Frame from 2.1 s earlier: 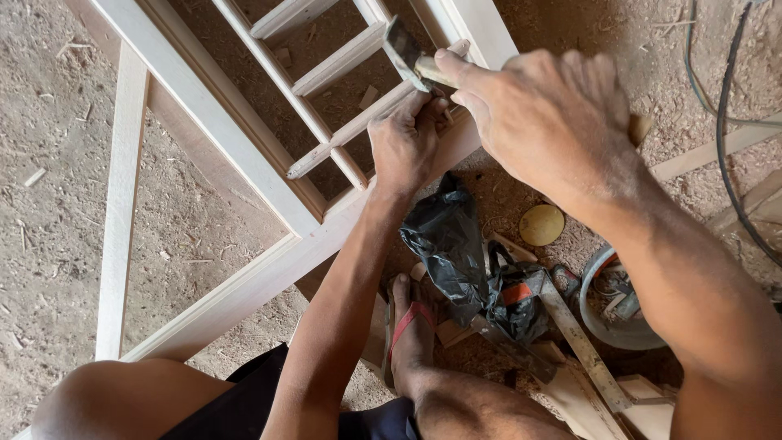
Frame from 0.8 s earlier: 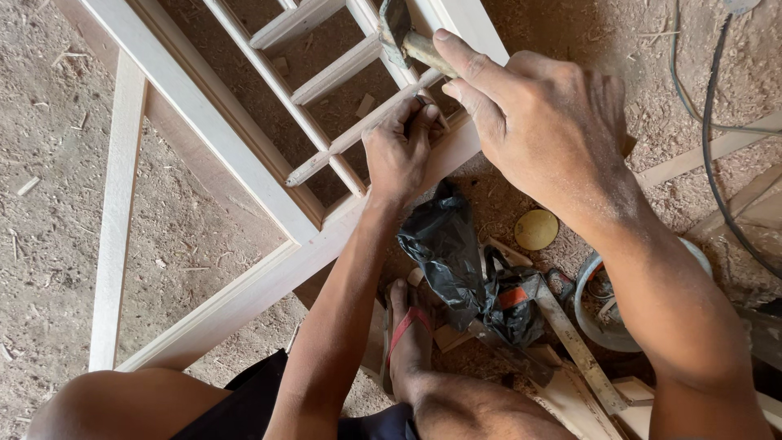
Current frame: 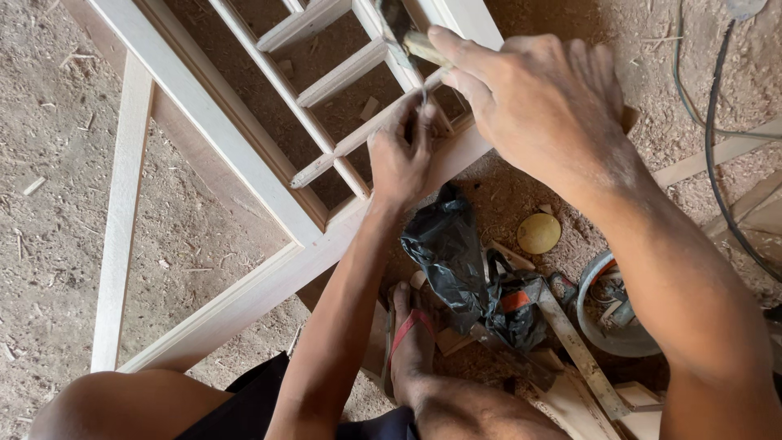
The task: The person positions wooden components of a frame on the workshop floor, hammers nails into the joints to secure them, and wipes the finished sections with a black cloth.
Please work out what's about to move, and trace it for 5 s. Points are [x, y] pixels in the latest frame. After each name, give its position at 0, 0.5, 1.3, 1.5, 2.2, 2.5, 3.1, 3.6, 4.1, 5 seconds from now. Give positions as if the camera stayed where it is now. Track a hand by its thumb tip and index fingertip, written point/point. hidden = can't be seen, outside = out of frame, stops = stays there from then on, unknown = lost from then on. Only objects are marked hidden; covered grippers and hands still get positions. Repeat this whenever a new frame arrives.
wooden-handled hammer: [430, 50] [449, 55] [422, 52] [416, 69] [492, 26] [577, 55] [583, 74] [573, 80] [550, 101] [465, 129]
steel nail: [424, 97] hidden hidden hidden [424, 122] [416, 50] [429, 51] [438, 55] [436, 57] [437, 68]
left hand: [430, 112]/[426, 100] [426, 119]/[432, 121] [440, 114]/[442, 122] [441, 114]/[444, 119] [434, 129]/[437, 135] [438, 61]/[427, 45] [441, 64]/[444, 54] [451, 59]/[449, 50] [458, 57]/[457, 58] [450, 100]/[459, 65]
right hand: [457, 75]/[448, 44] [469, 82]/[462, 43] [447, 76]/[424, 52] [450, 71]/[423, 45] [512, 62]/[509, 25] [576, 90]/[597, 44] [580, 104]/[606, 60] [573, 110]/[597, 65] [550, 126]/[570, 87] [476, 148]/[465, 123]

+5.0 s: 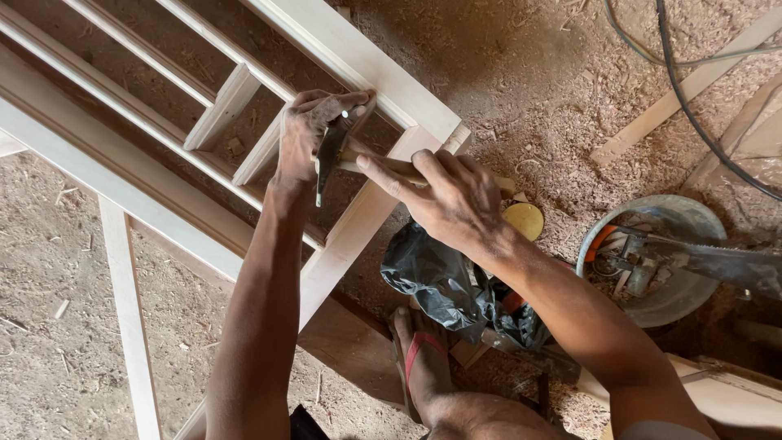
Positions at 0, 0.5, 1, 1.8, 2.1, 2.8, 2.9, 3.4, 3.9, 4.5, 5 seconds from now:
wooden-handled hammer: [379, 166] [384, 156] [375, 154] [374, 162] [369, 174] [352, 160] [353, 158] [355, 147] [362, 134] [418, 209] [447, 191]
steel nail: [345, 115] [348, 116] [347, 115] [351, 120] [346, 110] [342, 109] [343, 110] hidden hidden [311, 135] [360, 226]
left hand: [368, 139]/[364, 105] [369, 124]/[363, 104] [353, 116]/[359, 102] [349, 101]/[361, 90] [333, 120]/[361, 95] [346, 116]/[361, 93] [351, 112]/[361, 93] [347, 119]/[359, 102] [351, 117]/[361, 95] [327, 140]/[340, 139] [367, 239]/[375, 231]
right hand: [402, 177]/[370, 165] [405, 167]/[371, 154] [403, 166]/[357, 151] [402, 177]/[357, 158] [405, 191]/[353, 176] [390, 197]/[343, 154] [389, 192]/[343, 150] [386, 182]/[344, 138] [384, 172]/[347, 129] [427, 236]/[429, 200] [444, 216]/[453, 180]

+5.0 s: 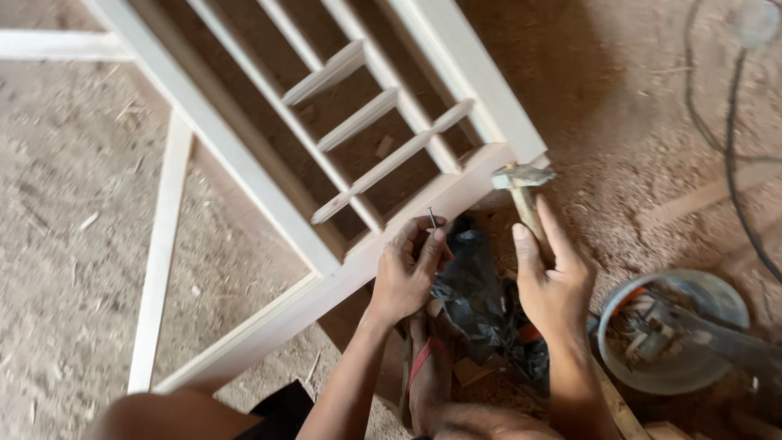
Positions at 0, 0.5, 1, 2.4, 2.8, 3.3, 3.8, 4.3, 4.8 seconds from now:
wooden-handled hammer: [528, 210] [396, 233] [328, 231] [358, 241] [344, 235] [339, 234] [337, 230] [334, 239] [424, 244]
steel nail: [433, 220] [278, 244] [278, 247] [306, 213] [306, 215] [307, 214] [313, 211] hidden hidden
left hand: [439, 234]/[443, 229] [286, 250]/[293, 246] [285, 255]/[281, 252] [290, 200]/[300, 208] [298, 207]/[304, 212] [295, 204]/[300, 208] [300, 204]/[306, 206] [290, 199]/[300, 205] [311, 211]/[309, 203]
right hand: [518, 233]/[538, 201] [406, 254]/[405, 221] [358, 258]/[331, 220] [367, 262]/[363, 225] [350, 257]/[350, 218] [343, 259]/[347, 220] [340, 251]/[339, 215] [350, 254]/[346, 220] [417, 264]/[433, 229]

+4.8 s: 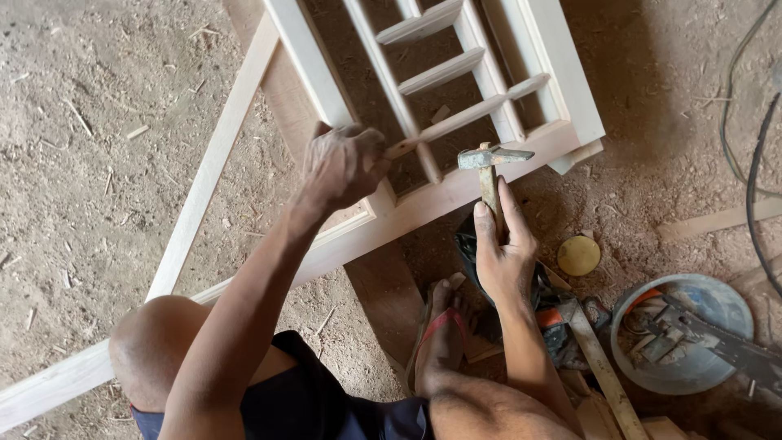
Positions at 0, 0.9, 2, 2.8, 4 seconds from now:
wooden-handled hammer: [490, 191] [592, 228] [681, 383] hidden hidden
black plastic bag: [486, 259] [486, 259] [587, 374] hidden hidden
left hand: [378, 150]/[375, 143] [483, 289]/[504, 271] [548, 386]/[533, 356] unknown
right hand: [480, 209]/[501, 178] [577, 246]/[581, 233] [617, 387]/[647, 398] unknown

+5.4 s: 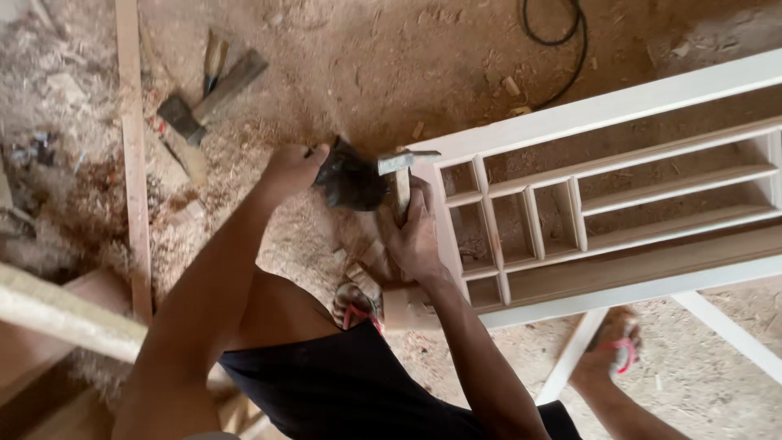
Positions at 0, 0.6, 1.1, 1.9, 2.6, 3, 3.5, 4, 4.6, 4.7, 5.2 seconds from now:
wooden-handled hammer: [403, 193] [494, 259] [538, 311] [549, 314] [544, 339] [518, 312] [521, 295] [500, 230] [483, 200] [486, 199] [493, 210]
black plastic bag: [351, 178] [334, 168] stops
steel nail: hidden hidden hidden [373, 160] [445, 177] [466, 162] [467, 169] [462, 171] [454, 169] [453, 169] hidden
left hand: [326, 147]/[305, 176] [351, 159]/[343, 173] [348, 165]/[341, 163] [381, 167]/[381, 167] [453, 173]/[457, 176] [477, 153]/[484, 153] [480, 159]/[487, 158] [480, 162]/[486, 161] [475, 157]/[490, 136] [476, 157]/[487, 138] [475, 166]/[479, 163]
right hand: [387, 209]/[400, 188] [454, 259]/[461, 247] [502, 304]/[511, 295] [518, 305]/[521, 305] [519, 331]/[520, 335] [492, 308]/[495, 318] [500, 290]/[499, 308] [485, 242]/[491, 240] [466, 212]/[501, 203] [464, 211]/[498, 201] [469, 221]/[505, 216]

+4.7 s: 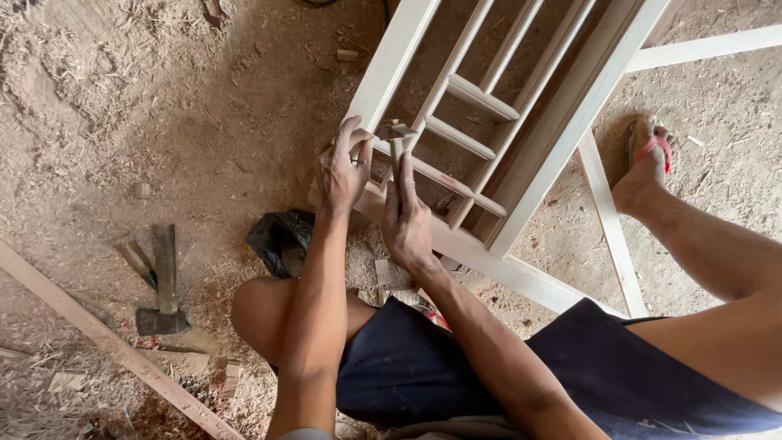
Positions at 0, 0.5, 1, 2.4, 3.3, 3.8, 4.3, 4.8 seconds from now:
wooden-handled hammer: [398, 160] [410, 164] [392, 167] [385, 172] [463, 210] [449, 204] [450, 211] [447, 225]
left hand: [364, 135]/[354, 114] [370, 142]/[371, 137] [370, 143]/[373, 138] [348, 144]/[340, 110] [378, 116]/[354, 113] [383, 135]/[345, 104] [353, 164]/[322, 125] [291, 252]/[288, 257]
right hand: [393, 185]/[409, 152] [401, 190]/[424, 158] [380, 196]/[406, 167] [363, 193]/[396, 169] [438, 224]/[443, 230] [433, 220]/[441, 227] [437, 232]/[443, 232] [437, 248]/[445, 251]

